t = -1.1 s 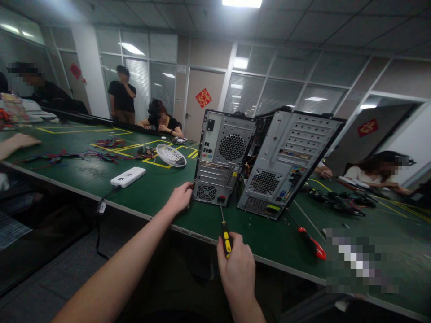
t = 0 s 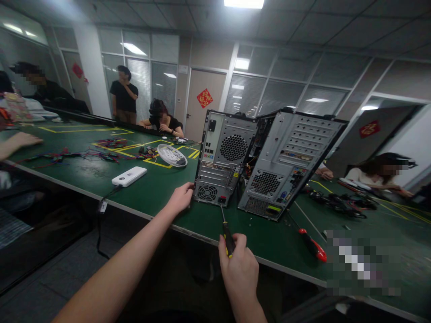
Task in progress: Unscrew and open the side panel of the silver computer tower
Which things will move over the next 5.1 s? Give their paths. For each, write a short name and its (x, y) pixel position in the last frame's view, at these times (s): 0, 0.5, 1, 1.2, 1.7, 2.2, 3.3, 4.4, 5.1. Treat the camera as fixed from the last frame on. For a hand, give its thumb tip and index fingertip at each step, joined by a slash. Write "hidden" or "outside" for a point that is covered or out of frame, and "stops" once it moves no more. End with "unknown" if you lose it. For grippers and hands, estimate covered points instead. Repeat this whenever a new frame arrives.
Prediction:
right hand: (222, 237)/(230, 239) (225, 239)/(226, 236) (219, 239)/(225, 231) (218, 239)/(226, 233) (221, 238)/(228, 236) (218, 241)/(224, 235) (221, 240)/(225, 237) (221, 241)/(227, 235) (221, 242)/(223, 234)

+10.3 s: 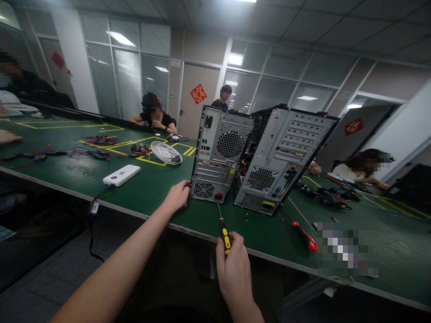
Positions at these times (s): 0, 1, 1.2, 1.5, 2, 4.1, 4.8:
right hand: (221, 240)/(226, 234) (221, 242)/(219, 230) (222, 242)/(219, 229) (221, 242)/(221, 232) (217, 246)/(215, 238) (220, 243)/(215, 233) (218, 243)/(220, 229)

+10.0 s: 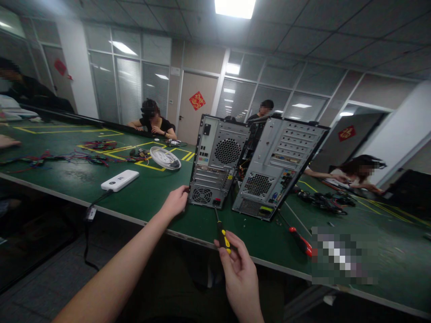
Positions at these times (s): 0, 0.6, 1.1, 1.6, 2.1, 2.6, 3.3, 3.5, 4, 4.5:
right hand: (224, 247)/(223, 234) (219, 250)/(218, 238) (215, 253)/(215, 239) (221, 249)/(217, 241) (220, 248)/(222, 236) (218, 250)/(222, 237) (219, 249)/(219, 238) (217, 249)/(223, 238) (216, 250)/(219, 238) (217, 250)/(221, 243)

